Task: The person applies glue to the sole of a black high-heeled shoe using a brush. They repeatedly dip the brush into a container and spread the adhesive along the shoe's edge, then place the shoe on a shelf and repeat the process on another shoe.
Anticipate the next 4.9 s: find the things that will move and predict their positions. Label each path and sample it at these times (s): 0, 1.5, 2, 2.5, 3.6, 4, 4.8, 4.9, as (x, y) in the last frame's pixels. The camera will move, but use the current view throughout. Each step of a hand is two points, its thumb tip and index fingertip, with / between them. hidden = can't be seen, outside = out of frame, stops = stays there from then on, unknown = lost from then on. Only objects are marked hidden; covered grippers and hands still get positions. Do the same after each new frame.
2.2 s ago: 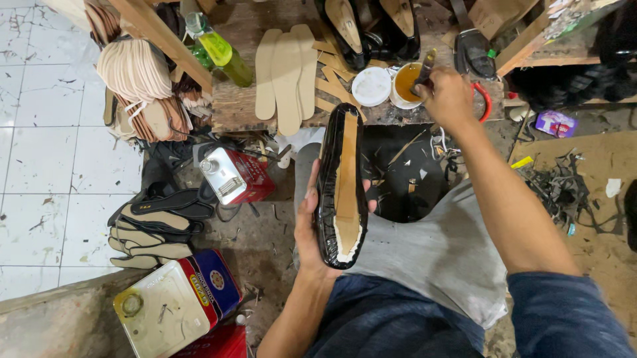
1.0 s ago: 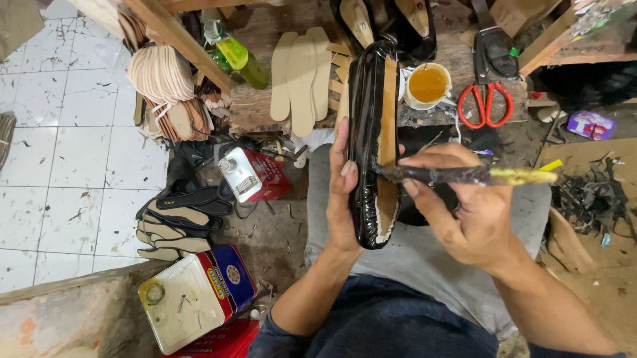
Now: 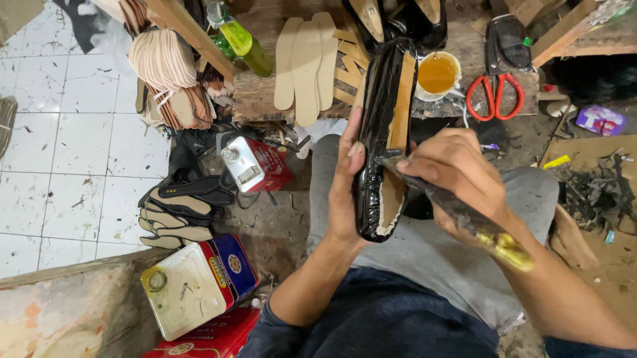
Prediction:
black high-heeled shoe: (385, 141) (377, 146) (380, 154) (465, 170) (338, 191) (368, 161) (392, 146) (393, 147)
glue brush with yellow-tipped handle: (456, 209) (429, 245) (511, 150) hidden (449, 60) (490, 61) (516, 155) (511, 155)
left hand: (355, 150)/(359, 107) (347, 140)/(362, 109) (351, 150)/(368, 117) (431, 263)/(412, 149) (352, 219)/(305, 181) (391, 197)/(344, 158) (405, 190)/(373, 154) (406, 191)/(374, 156)
right hand: (409, 194)/(406, 167) (404, 233)/(389, 211) (451, 162)/(448, 151) (524, 103)/(514, 93) (445, 81)/(457, 73) (453, 93)/(459, 92) (442, 165)/(438, 149) (438, 165)/(437, 147)

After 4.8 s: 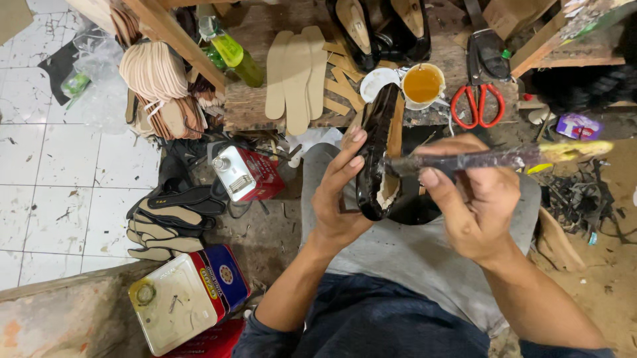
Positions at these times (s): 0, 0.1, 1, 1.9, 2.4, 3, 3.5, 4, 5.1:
black high-heeled shoe: (380, 151) (382, 152) (381, 163) (384, 166) (386, 168) (387, 172) (387, 177) (384, 177) (385, 184)
glue brush with yellow-tipped handle: (498, 158) (492, 158) (482, 194) (484, 215) (483, 205) (485, 223) (486, 213) (479, 227) (471, 224)
left hand: (394, 194)/(363, 160) (395, 196)/(364, 161) (400, 201)/(363, 155) (403, 206)/(364, 153) (404, 208)/(367, 154) (405, 211)/(366, 154) (405, 218)/(370, 154) (405, 219)/(372, 154) (399, 219)/(368, 148)
right hand: (428, 169)/(424, 154) (425, 168)/(423, 152) (414, 182)/(415, 167) (415, 189)/(415, 180) (415, 181)/(413, 170) (422, 184)/(410, 183) (415, 183)/(412, 174) (430, 215)/(412, 185) (437, 224)/(410, 184)

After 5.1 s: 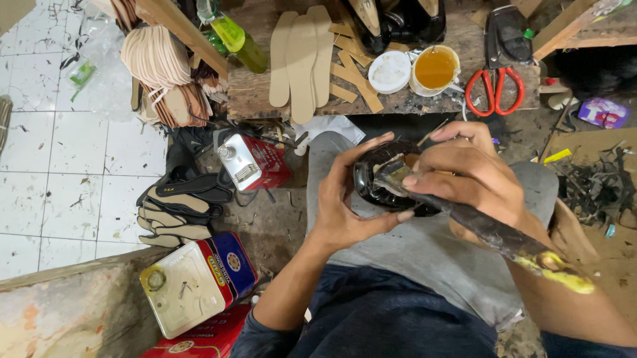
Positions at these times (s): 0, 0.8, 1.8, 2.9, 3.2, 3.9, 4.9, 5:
black high-heeled shoe: (392, 179) (399, 200) (385, 206) (336, 225) (338, 228) (377, 195) stops
glue brush with yellow-tipped handle: (484, 228) (468, 225) (457, 224) (457, 53) (464, 44) (451, 178) (468, 171) (460, 181)
left hand: (406, 216)/(374, 142) (385, 205)/(373, 146) (361, 192)/(366, 135) (307, 196)/(345, 189) (302, 197)/(333, 186) (349, 176)/(351, 133) stops
right hand: (446, 227)/(418, 182) (411, 191)/(409, 172) (409, 185)/(406, 170) (445, 74)/(459, 71) (449, 73)/(465, 74) (396, 162)/(402, 139) (403, 165)/(402, 143) (404, 176)/(403, 156)

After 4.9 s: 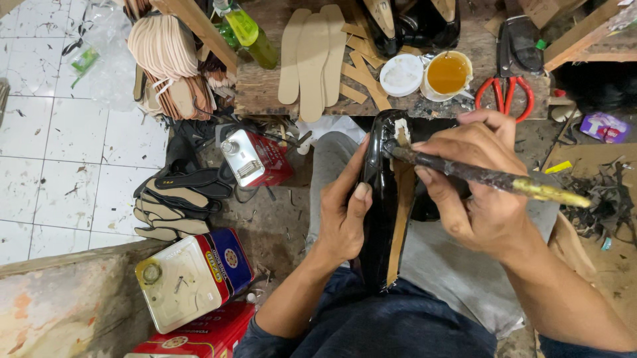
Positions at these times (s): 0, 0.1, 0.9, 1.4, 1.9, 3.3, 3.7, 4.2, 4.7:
black high-heeled shoe: (386, 202) (384, 201) (380, 205) (381, 207) (379, 206) (367, 185) (362, 180) (365, 181) (366, 189)
glue brush with yellow-tipped handle: (486, 177) (476, 187) (464, 223) (450, 225) (442, 235) (422, 263) (420, 285) (416, 262) (403, 244)
left hand: (364, 185)/(365, 137) (362, 182)/(363, 137) (355, 178)/(362, 138) (345, 172)/(359, 136) (343, 167)/(357, 133) (325, 148)/(341, 122) (320, 143)/(335, 118) (321, 142)/(336, 119) (335, 148)/(350, 131)
right hand: (419, 168)/(420, 146) (419, 179)/(419, 159) (419, 199)/(408, 181) (407, 190)/(399, 173) (413, 201)/(398, 186) (393, 227)/(384, 215) (393, 247)/(381, 233) (391, 266)/(383, 245) (391, 246)/(377, 226)

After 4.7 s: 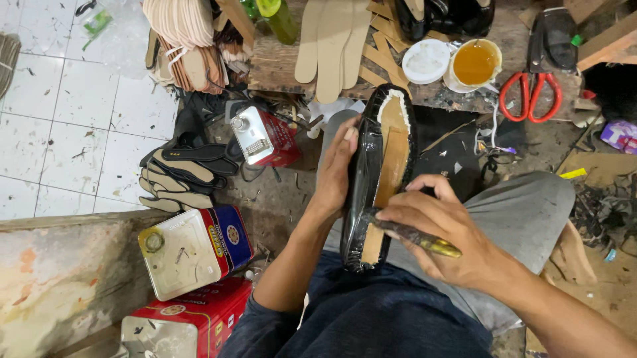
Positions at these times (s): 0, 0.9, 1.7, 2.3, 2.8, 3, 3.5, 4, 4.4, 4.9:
black high-heeled shoe: (377, 177) (326, 168) (412, 134) (428, 128) (424, 126) (420, 124) (417, 126) (410, 125) stops
glue brush with yellow-tipped handle: (412, 235) (503, 45) (538, 194) (570, 203) (563, 170) (542, 195) (544, 173) (528, 211) (526, 194) (492, 247)
left hand: (350, 132)/(366, 117) (315, 206)/(300, 166) (398, 191)/(378, 161) (406, 186)/(395, 168) (403, 182)/(394, 162) (399, 178)/(392, 159) (400, 181)/(391, 158) (398, 176)/(389, 150) (399, 175)/(391, 149) (397, 171)/(388, 141)
right hand: (399, 237)/(387, 214) (489, 68)/(504, 67) (465, 174)/(475, 159) (480, 175)/(493, 153) (468, 167)/(481, 147) (450, 190)/(460, 170) (455, 171)/(467, 153) (439, 202)/(445, 180) (443, 195)/(451, 178) (438, 212)/(442, 189)

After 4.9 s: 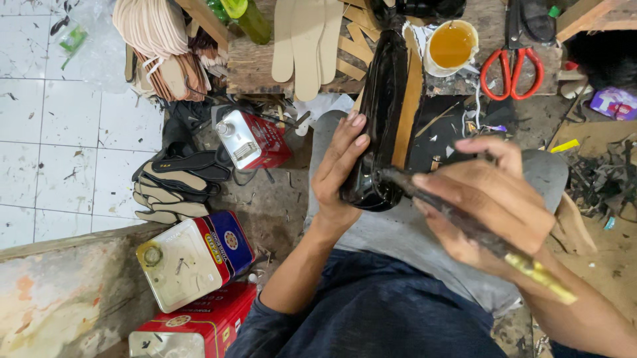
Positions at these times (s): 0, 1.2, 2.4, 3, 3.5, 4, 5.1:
black high-heeled shoe: (385, 119) (409, 153) (397, 185) (393, 195) (394, 199) (389, 205) (382, 214)
glue brush with yellow-tipped handle: (478, 234) (487, 233) (479, 198) (470, 207) (469, 211) (456, 215) (438, 232)
left hand: (381, 163)/(367, 135) (392, 188)/(384, 136) (355, 182)/(363, 162) (353, 185)/(365, 162) (354, 180)/(366, 158) (351, 180)/(368, 156) (340, 159)/(372, 152)
right hand: (422, 203)/(422, 180) (436, 200)/(422, 182) (422, 163)/(424, 149) (428, 167)/(418, 152) (425, 173)/(414, 152) (414, 175)/(413, 154) (411, 197)/(397, 173)

